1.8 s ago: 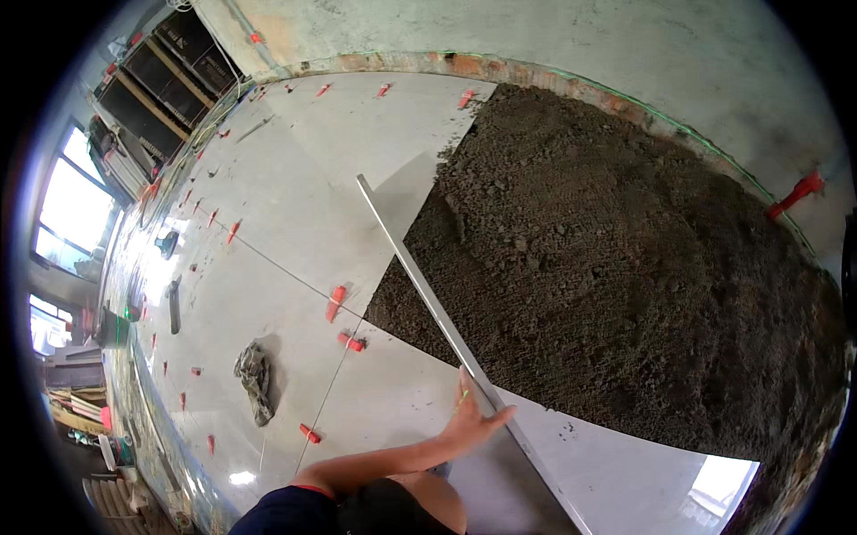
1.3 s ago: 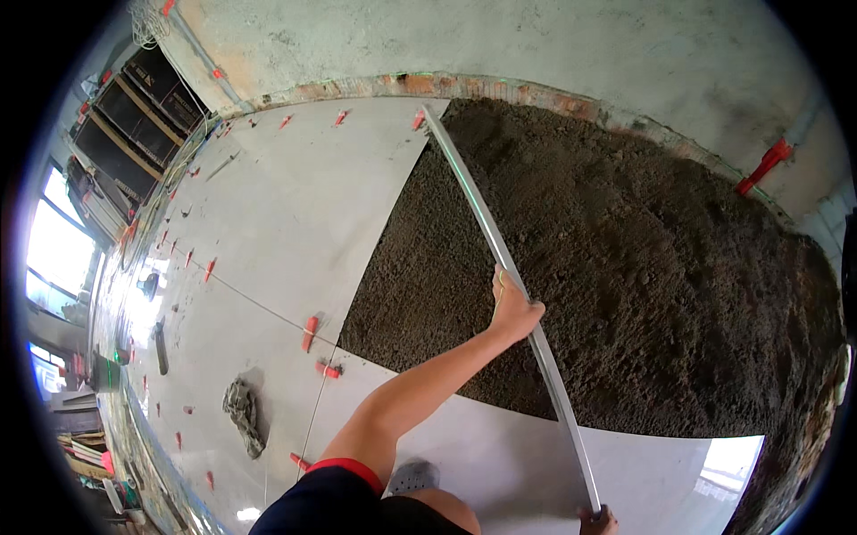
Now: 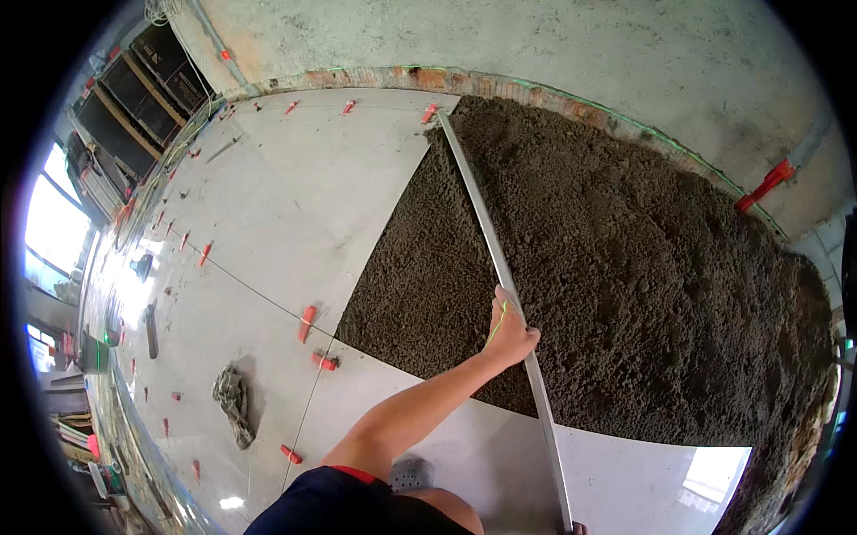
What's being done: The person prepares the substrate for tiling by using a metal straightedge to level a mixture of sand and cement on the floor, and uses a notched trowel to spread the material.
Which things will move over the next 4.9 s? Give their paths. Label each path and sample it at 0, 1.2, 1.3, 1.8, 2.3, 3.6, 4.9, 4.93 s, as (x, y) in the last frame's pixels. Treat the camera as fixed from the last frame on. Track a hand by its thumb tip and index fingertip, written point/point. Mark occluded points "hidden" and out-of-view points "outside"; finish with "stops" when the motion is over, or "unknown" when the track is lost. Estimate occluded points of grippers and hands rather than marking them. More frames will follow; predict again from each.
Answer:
long aluminum straightedge: (516, 302) (500, 291) (493, 289) (540, 300) (538, 291) (569, 290) (522, 275) (523, 276)
left hand: (529, 329)/(493, 290) (517, 328)/(482, 283) (510, 326)/(478, 281) (556, 348)/(531, 301) (564, 342)/(529, 294) (578, 336)/(562, 278) (524, 288)/(498, 244) (523, 288)/(496, 245)
right hand: (562, 531)/(570, 526) (534, 516)/(546, 515) (529, 514)/(541, 513) (539, 530)/(554, 526) (545, 527)/(560, 519) (517, 527)/(520, 517) (534, 491)/(542, 473) (535, 491)/(542, 474)

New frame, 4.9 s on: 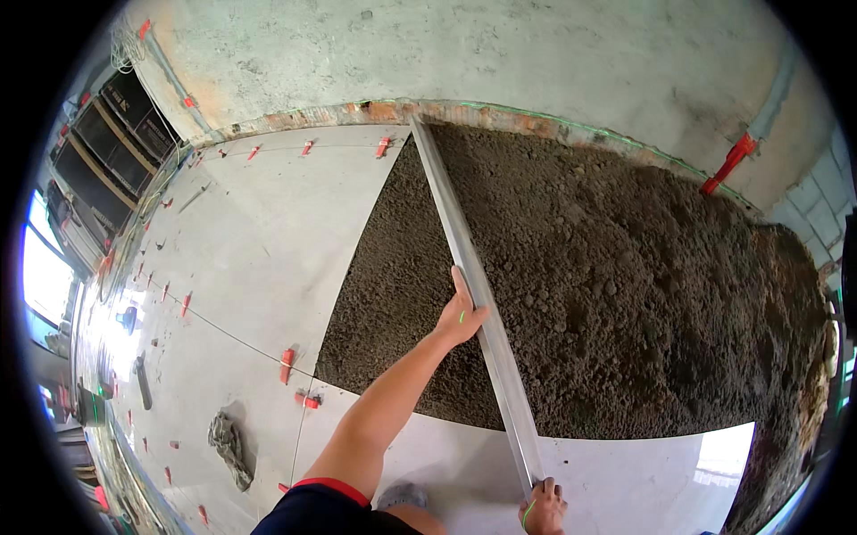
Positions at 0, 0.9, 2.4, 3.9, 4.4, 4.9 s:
long aluminum straightedge: (482, 297) (460, 314) (510, 292) (432, 392) (384, 446) (547, 405)
left hand: (483, 308)/(452, 270) (469, 323)/(434, 280) (528, 312)/(515, 306) (499, 463)/(491, 449) (437, 493)/(425, 475) (575, 473)/(572, 450)
right hand: (529, 502)/(534, 484) (515, 508)/(521, 500) (602, 478)/(607, 457) (619, 527)/(616, 517) outside outside

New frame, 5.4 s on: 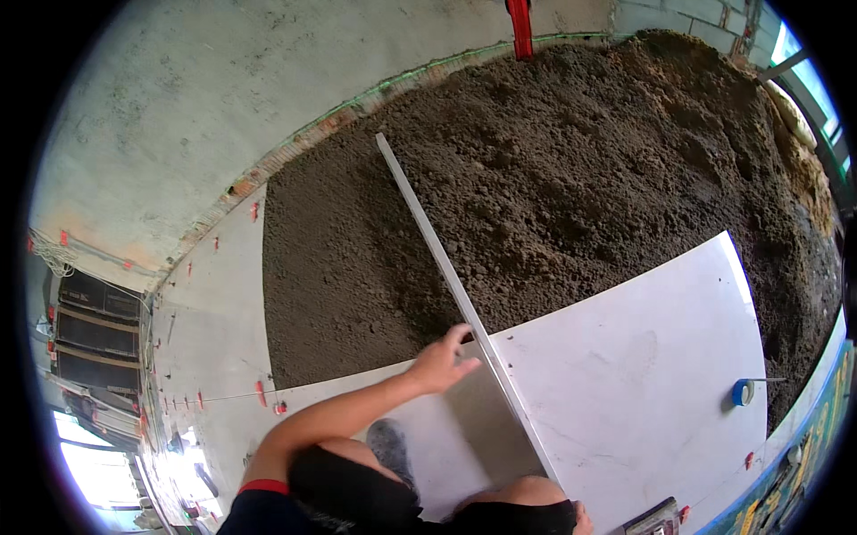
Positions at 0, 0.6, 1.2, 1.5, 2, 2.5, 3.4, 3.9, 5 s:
long aluminum straightedge: (474, 321) (479, 338) (461, 301) (526, 308) (569, 235) (528, 291) (451, 375) (504, 309) (430, 394)
left hand: (475, 366)/(465, 328) (512, 390)/(501, 359) (463, 285)/(453, 274) (537, 345)/(529, 321) (585, 280)/(567, 259) (559, 345)/(552, 311) (489, 407)/(482, 390) (527, 347)/(526, 332) (465, 413)/(454, 390)
right hand: (563, 515)/(569, 505) (552, 532)/(562, 524) (556, 498)/(571, 490) outside (640, 487)/(650, 484) (678, 474)/(684, 463) (661, 488)/(666, 479) (668, 480)/(678, 472) (648, 492)/(654, 483)

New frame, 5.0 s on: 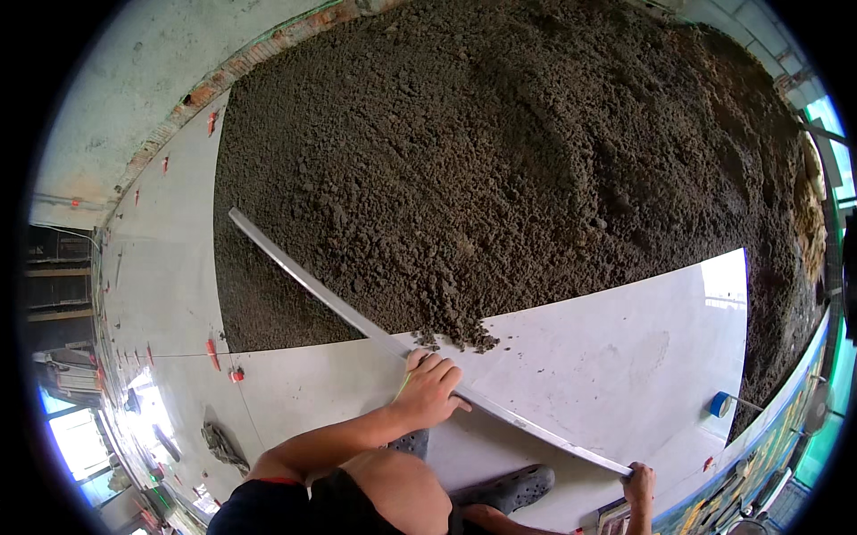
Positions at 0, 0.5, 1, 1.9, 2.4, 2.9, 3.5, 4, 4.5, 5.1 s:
long aluminum straightedge: (415, 361) (472, 278) (452, 224) (385, 209) (443, 197) (529, 175) (526, 288) (516, 287) (613, 256) (599, 288)
left hand: (469, 403)/(460, 376) (518, 344)/(520, 322) (485, 288)/(488, 251) (399, 238)/(383, 187) (455, 209)/(444, 155) (541, 249)/(546, 197) (557, 376)/(563, 327) (548, 300)/(520, 282) (638, 286)/(621, 256) (632, 356)/(624, 307)
right hand: (623, 480)/(629, 472) (625, 474)/(636, 465) (583, 438)/(592, 430) (529, 401)/(530, 381) (541, 414)/(546, 389) (523, 464)/(543, 438) (545, 508)/(561, 493) (542, 520)/(558, 502) (577, 498)/(587, 491) (548, 518)/(557, 513)

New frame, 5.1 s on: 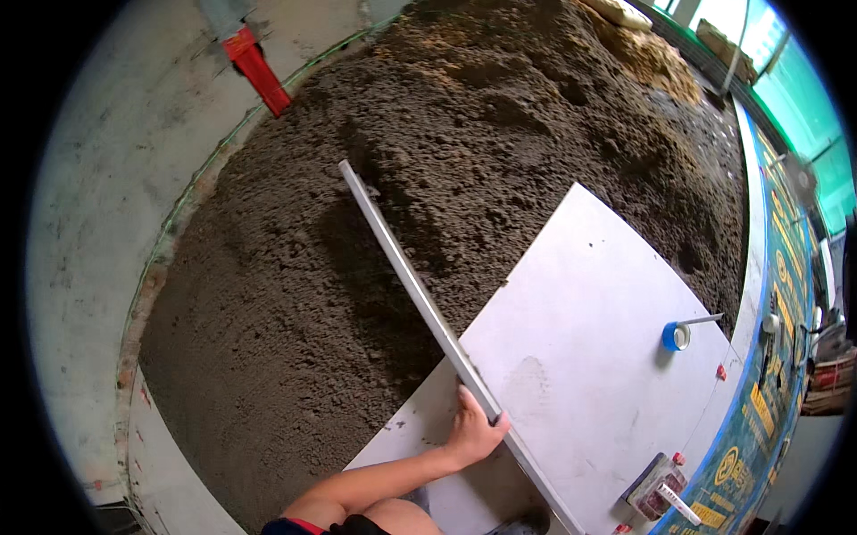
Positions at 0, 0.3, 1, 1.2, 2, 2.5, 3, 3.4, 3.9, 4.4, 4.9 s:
long aluminum straightedge: (455, 353) (515, 282) (598, 307) (585, 308) (524, 281) (464, 351) (439, 308) (435, 372) (363, 454) (449, 294) (345, 370)
left hand: (503, 407)/(462, 374) (532, 298)/(500, 265) (613, 368)/(611, 340) (605, 363)/(598, 338) (543, 297)/(530, 274) (515, 417)/(498, 396) (451, 310)/(433, 309) (497, 413)/(483, 397) (365, 451)/(352, 451) (477, 317)/(453, 300) (347, 369)/(327, 360)
right hand: outside/(588, 528) (571, 512)/(582, 500) outside outside (564, 513)/(574, 518) outside/(607, 521) (620, 458)/(617, 447) (680, 428)/(673, 419) (609, 451)/(601, 439) (616, 460)/(623, 450) (576, 459)/(570, 441)

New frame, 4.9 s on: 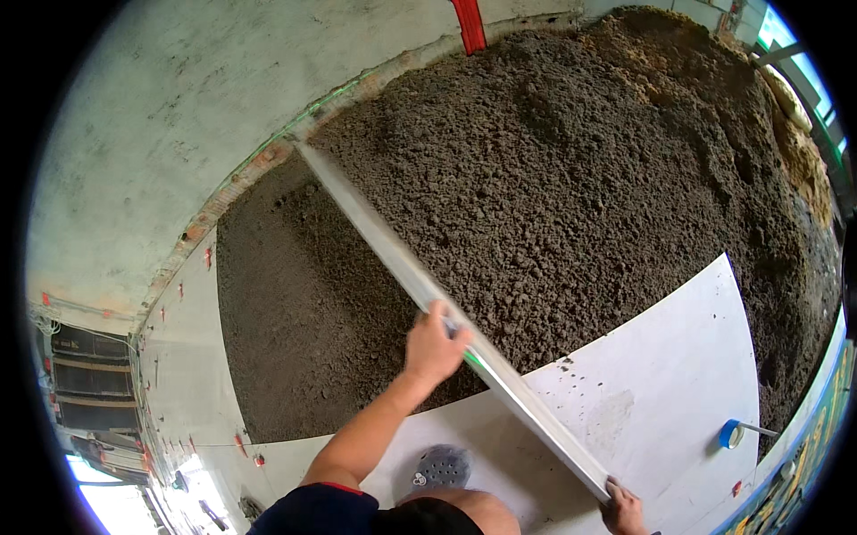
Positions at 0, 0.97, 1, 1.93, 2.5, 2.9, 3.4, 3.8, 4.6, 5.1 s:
long aluminum straightedge: (455, 325) (473, 289) (436, 297) (527, 258) (459, 266) (480, 274) (625, 258) (572, 250) (627, 303) (603, 327)
left hand: (465, 327)/(446, 309) (508, 344)/(505, 309) (488, 340)/(481, 307) (550, 279)/(550, 261) (494, 327)/(491, 304) (508, 306)/(506, 290) (637, 297)/(643, 283) (607, 331)/(615, 293) (646, 351)/(637, 322) (616, 374)/(619, 345)
right hand: (603, 500)/(608, 482) (574, 504)/(582, 486) (575, 499)/(582, 480) (593, 478)/(604, 465) (549, 509)/(556, 495) (581, 482)/(592, 464) (604, 499)/(611, 496) (592, 512)/(604, 509) (615, 505)/(629, 492) outside/(594, 526)

